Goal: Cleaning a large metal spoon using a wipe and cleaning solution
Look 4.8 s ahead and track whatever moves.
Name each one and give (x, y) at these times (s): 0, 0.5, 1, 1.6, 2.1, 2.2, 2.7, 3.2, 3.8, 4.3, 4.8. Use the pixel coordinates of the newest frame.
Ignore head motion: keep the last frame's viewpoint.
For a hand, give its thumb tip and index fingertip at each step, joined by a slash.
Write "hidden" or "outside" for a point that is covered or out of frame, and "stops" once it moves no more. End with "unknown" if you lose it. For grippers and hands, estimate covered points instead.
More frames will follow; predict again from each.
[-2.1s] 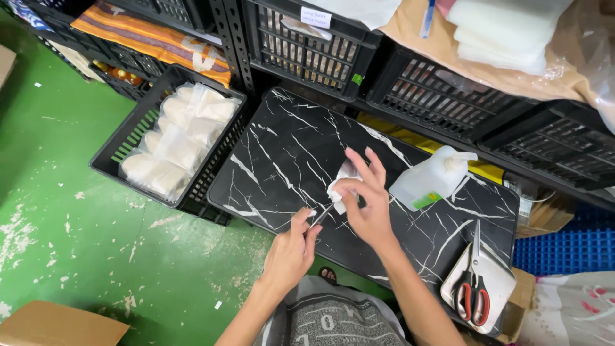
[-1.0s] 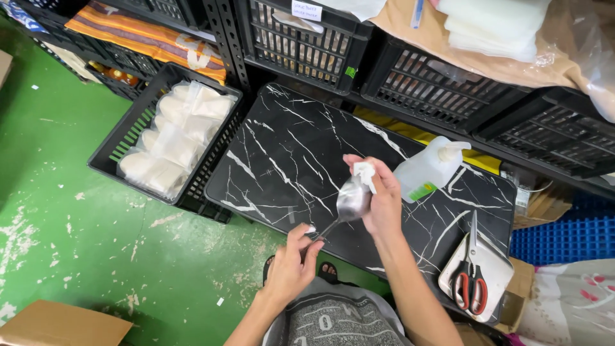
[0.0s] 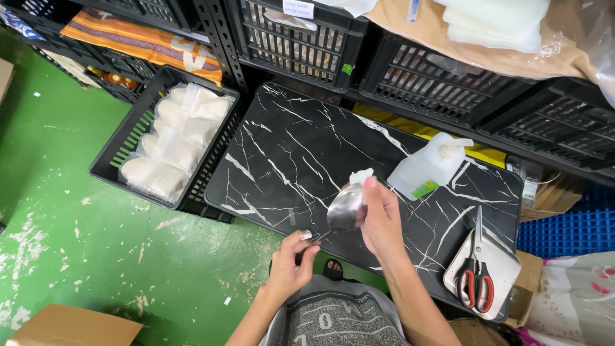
large metal spoon: (336, 222) (320, 208) (313, 192) (290, 195) (288, 135) (295, 114) (299, 105) (333, 168) (329, 192) (306, 231) (313, 227)
small crumpled white wipe: (361, 178) (381, 161) (320, 187) (312, 187) stops
large white tissue sheet: (344, 5) (344, 5) (344, 5) (344, 5) (344, 5) outside (333, 38) (312, 154) (356, 211) (342, 229) (332, 204)
left hand: (315, 249)/(305, 234) (308, 241)/(296, 225) (307, 229)/(294, 210) (287, 220)/(281, 200) (283, 172)/(271, 154) (286, 155)/(276, 136) (291, 147)/(281, 126) (317, 204)/(308, 186) (308, 224)/(300, 201) (297, 239)/(295, 223) (292, 246)/(287, 238)
right hand: (372, 177)/(343, 192) (389, 162)/(373, 151) (318, 200)/(308, 195) (324, 185)/(319, 178) (354, 19)/(343, 12) (351, 14)/(350, 20) (368, 70)/(372, 73) (365, 129)/(343, 112) (368, 149)/(363, 179) (313, 217)/(336, 226) (333, 169)/(349, 198)

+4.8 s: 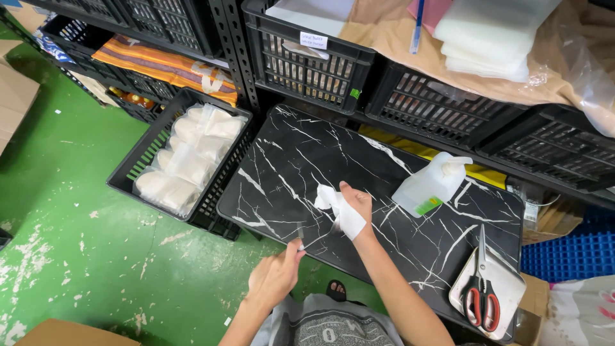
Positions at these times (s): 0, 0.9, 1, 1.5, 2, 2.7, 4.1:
large metal spoon: (322, 236) (331, 230) (329, 234) (317, 239) (330, 222) (312, 244) (318, 172)
large white tissue sheet: (343, 211) (338, 201) (337, 207) (328, 199) (314, 195) (278, 214) (317, 186)
left hand: (302, 255)/(298, 247) (313, 255)/(306, 247) (308, 258)/(302, 249) (309, 252)/(297, 240) (289, 217)/(259, 195) (263, 178)/(270, 173) (320, 186)/(291, 174)
right hand: (342, 183)/(357, 209) (353, 185)/(354, 211) (354, 192)/(358, 219) (344, 200)/(336, 190) (320, 212)/(315, 223) (327, 258)/(342, 272) (336, 223)/(334, 237)

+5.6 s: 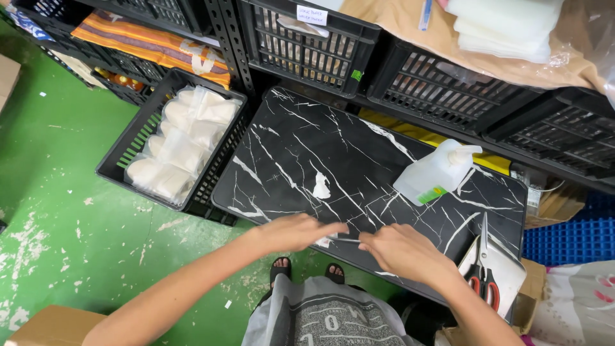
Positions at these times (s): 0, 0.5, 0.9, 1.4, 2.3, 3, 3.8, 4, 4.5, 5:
large metal spoon: (346, 239) (333, 210) (331, 205) (330, 187) (322, 155) (316, 146) (380, 157) (340, 196) (340, 205) (363, 187)
large white tissue sheet: (326, 239) (316, 180) (304, 160) (298, 148) (334, 177) (329, 195) (298, 198) (336, 157) (343, 158) (358, 173)
left hand: (307, 234)/(344, 231) (305, 193)/(319, 168) (305, 167)/(306, 149) (297, 152)/(304, 140) (332, 178)/(339, 170) (323, 189)/(332, 189) (292, 211)/(294, 186) (338, 176)/(348, 151) (335, 163)/(341, 158) (354, 185)/(347, 165)
right hand: (361, 247)/(376, 252) (371, 233)/(371, 246) (360, 232)/(368, 251) (346, 222)/(340, 228) (342, 205)/(331, 221) (357, 203)/(351, 213) (377, 179)/(368, 190) (342, 205)/(332, 213) (343, 220)/(334, 228) (366, 205)/(356, 210)

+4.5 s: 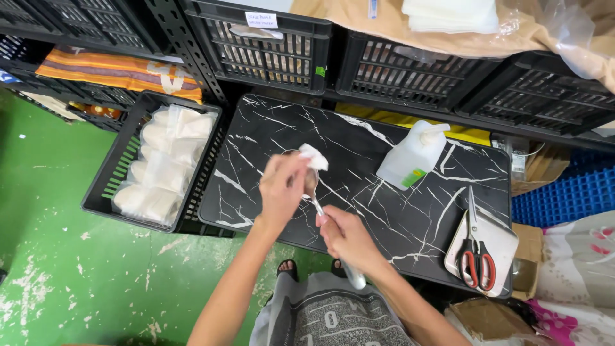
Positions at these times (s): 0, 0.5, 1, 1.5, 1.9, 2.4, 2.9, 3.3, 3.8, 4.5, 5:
large metal spoon: (317, 205) (339, 183) (319, 206) (351, 235) (333, 215) (341, 218) (353, 228) (334, 225) (349, 195) (345, 224) (345, 222)
large white tissue sheet: (311, 158) (331, 170) (325, 189) (309, 245) (306, 214) (317, 215) (326, 199) (331, 182) (338, 161) (322, 214) (321, 205)
left hand: (305, 164)/(308, 158) (329, 182)/(318, 164) (287, 159)/(298, 151) (350, 224)/(352, 223) (301, 180)/(327, 174) (325, 193)/(342, 177) (358, 239)/(369, 210) (340, 182)/(330, 190) (323, 154)/(331, 149) (321, 219)/(335, 196) (324, 207)/(334, 198)
right hand: (323, 219)/(315, 228) (344, 200)/(335, 206) (331, 222)/(327, 233) (364, 238)/(369, 251) (356, 230)/(350, 240) (358, 228)/(360, 243) (360, 229)/(361, 241) (346, 241)/(336, 243) (353, 214)/(344, 204) (371, 241)/(356, 240) (383, 248)/(372, 239)

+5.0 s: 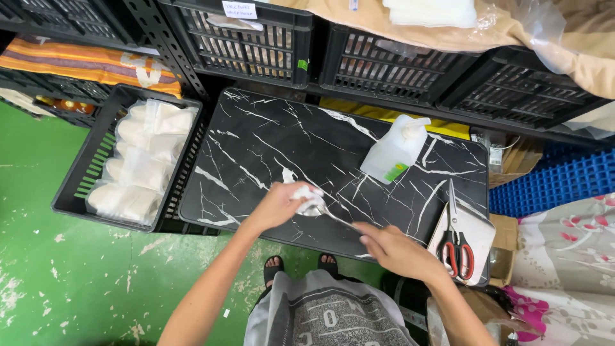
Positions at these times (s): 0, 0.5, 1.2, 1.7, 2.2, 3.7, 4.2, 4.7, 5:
large metal spoon: (332, 215) (315, 201) (328, 207) (326, 220) (362, 194) (371, 215) (382, 216) (393, 228) (415, 229)
large white tissue sheet: (307, 199) (289, 172) (335, 205) (332, 222) (337, 237) (352, 183) (355, 193) (358, 209) (335, 202)
left hand: (310, 201)/(321, 192) (290, 170)/(302, 170) (339, 199)/(344, 221) (336, 217)/(339, 242) (342, 233)/(340, 261) (355, 183)/(362, 178) (359, 194)/(357, 181) (362, 221)/(360, 204) (334, 210)/(335, 195)
right hand: (369, 241)/(358, 232) (337, 230)/(325, 222) (351, 171)/(344, 171) (347, 184)/(342, 185) (366, 192)/(349, 187) (383, 235)/(376, 240) (390, 235)/(384, 239) (401, 250)/(394, 252) (424, 249)/(416, 250)

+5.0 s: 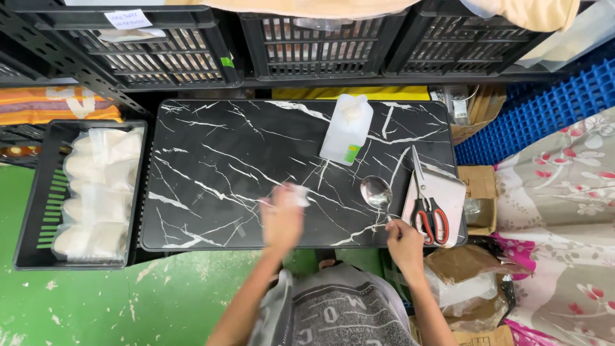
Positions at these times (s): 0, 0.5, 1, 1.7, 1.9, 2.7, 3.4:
large metal spoon: (382, 206) (392, 206) (351, 198) (381, 202) stops
large white tissue sheet: (297, 196) (346, 199) (174, 226) (233, 160) (163, 151) (168, 124) (360, 193)
left hand: (297, 205)/(296, 189) (349, 207)/(345, 194) (185, 233)/(169, 220) (235, 176)/(226, 154) (170, 159)/(157, 145) (174, 134)/(162, 119) (357, 204)/(365, 186)
right hand: (394, 224)/(386, 227) (402, 222)/(395, 226) (363, 213)/(355, 217) (376, 217)/(369, 218) stops

